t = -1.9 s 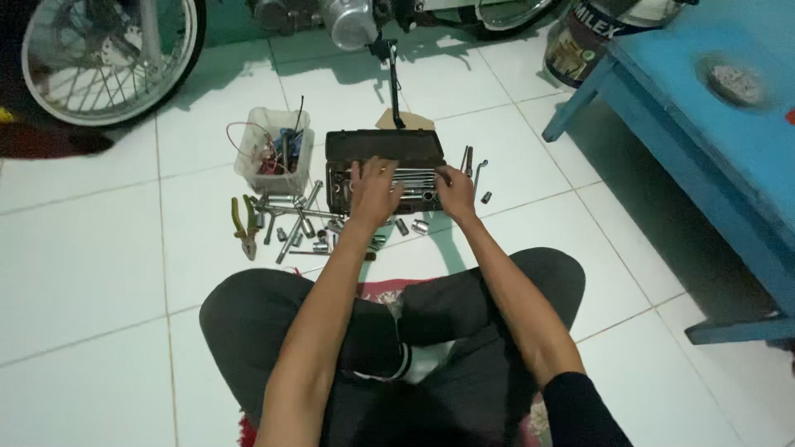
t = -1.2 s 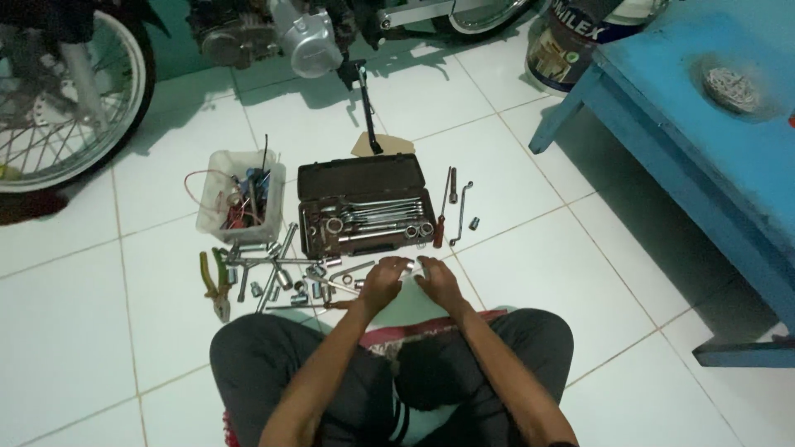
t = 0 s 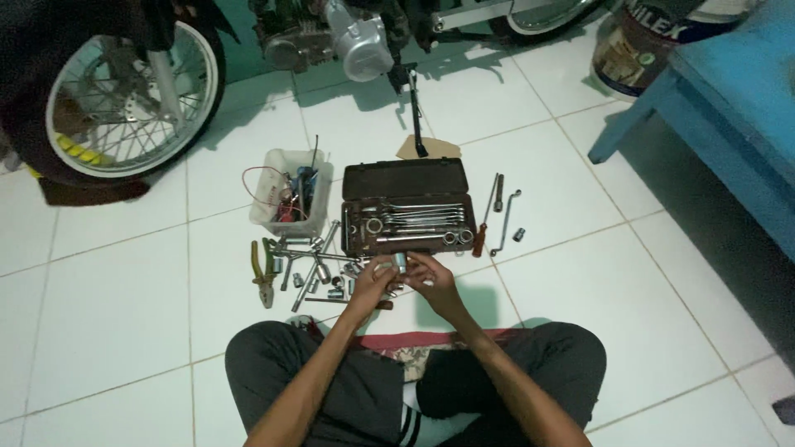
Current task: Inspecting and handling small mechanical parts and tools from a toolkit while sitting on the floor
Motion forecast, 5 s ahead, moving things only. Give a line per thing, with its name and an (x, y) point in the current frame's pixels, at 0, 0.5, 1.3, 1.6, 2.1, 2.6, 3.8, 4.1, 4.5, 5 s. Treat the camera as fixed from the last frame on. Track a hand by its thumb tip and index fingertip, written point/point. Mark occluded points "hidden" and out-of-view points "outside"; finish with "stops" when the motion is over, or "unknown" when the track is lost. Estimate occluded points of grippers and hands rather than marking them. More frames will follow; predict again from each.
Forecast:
chrome socket: (401, 262) (418, 269) (495, 258) (576, 282) (564, 289) (478, 263) (355, 261) (379, 255) (384, 258) (386, 266)
grey cloth with yellow and black trim: hidden hidden hidden hidden (585, 382) (514, 266) (415, 273) (406, 267) (415, 257) (415, 262)
left hand: (397, 268)/(395, 258) (414, 276)/(410, 265) (490, 265)/(482, 254) (563, 287)/(552, 272) (552, 293)/(541, 278) (476, 269)/(466, 254) (360, 260)/(355, 252) (387, 252)/(383, 246) (385, 257)/(383, 250) (392, 269)/(385, 265)
right hand: (404, 280)/(410, 253) (415, 282)/(422, 259) (488, 273)/(497, 249) (568, 298)/(580, 272) (581, 347)/(577, 342) (529, 263)/(527, 249) (422, 277)/(422, 259) (417, 278)/(414, 271) (419, 256)/(416, 238) (415, 268)/(420, 259)

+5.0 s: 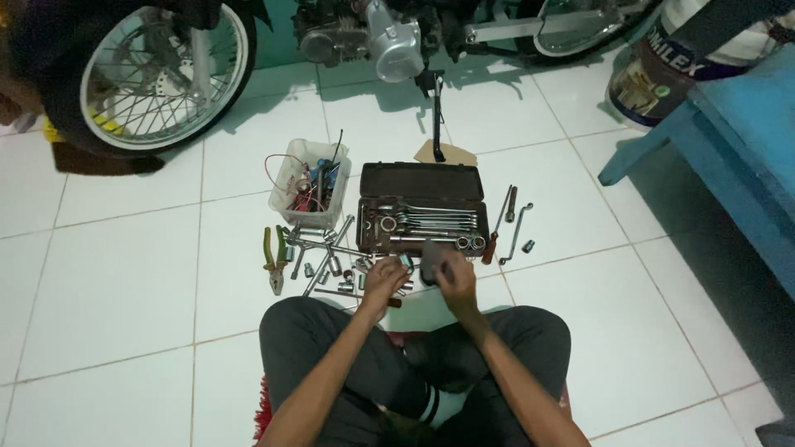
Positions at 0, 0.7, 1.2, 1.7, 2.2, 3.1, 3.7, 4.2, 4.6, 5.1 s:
grey cloth with yellow and black trim: (432, 261) (424, 264) (425, 262) (435, 262) (422, 266) stops
right hand: (431, 267)/(437, 257) (423, 269)/(424, 260) (420, 267)/(421, 261) (443, 258)/(447, 247) (427, 271)/(426, 265) (426, 280)/(422, 269) (420, 280)/(419, 273) (427, 275)/(426, 271) (431, 274)/(430, 267) (426, 273)/(421, 261)

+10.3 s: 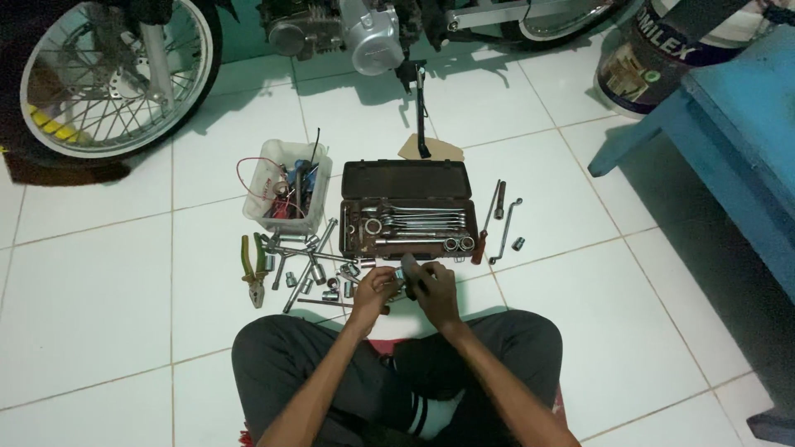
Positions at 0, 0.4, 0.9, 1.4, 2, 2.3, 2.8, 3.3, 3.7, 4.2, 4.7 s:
chrome socket: (399, 273) (391, 270) (388, 267) (388, 265) (390, 267) (389, 266) (382, 265) (390, 264) (391, 270) stops

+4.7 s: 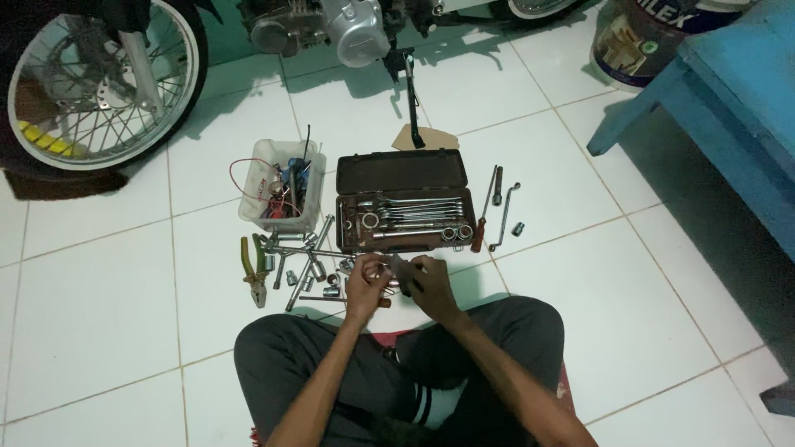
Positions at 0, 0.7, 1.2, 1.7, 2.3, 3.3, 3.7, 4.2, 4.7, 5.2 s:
chrome socket: (381, 266) (392, 270) (396, 275) (385, 272) (396, 270) (385, 263) (377, 257) (382, 262) stops
grey cloth with yellow and black trim: (401, 271) (415, 271) (413, 262) (418, 258) (407, 266) (398, 271) stops
left hand: (390, 272)/(381, 258) (393, 282)/(392, 260) (399, 282)/(398, 264) (392, 274)/(386, 256) (397, 276)/(394, 265) (389, 269)/(382, 258) stops
right hand: (407, 278)/(405, 271) (420, 259)/(415, 249) (414, 267)/(415, 265) (426, 261)/(422, 248) (412, 271)/(407, 260) (406, 276)/(400, 266) (399, 277)/(395, 270) (402, 275)/(399, 268) stops

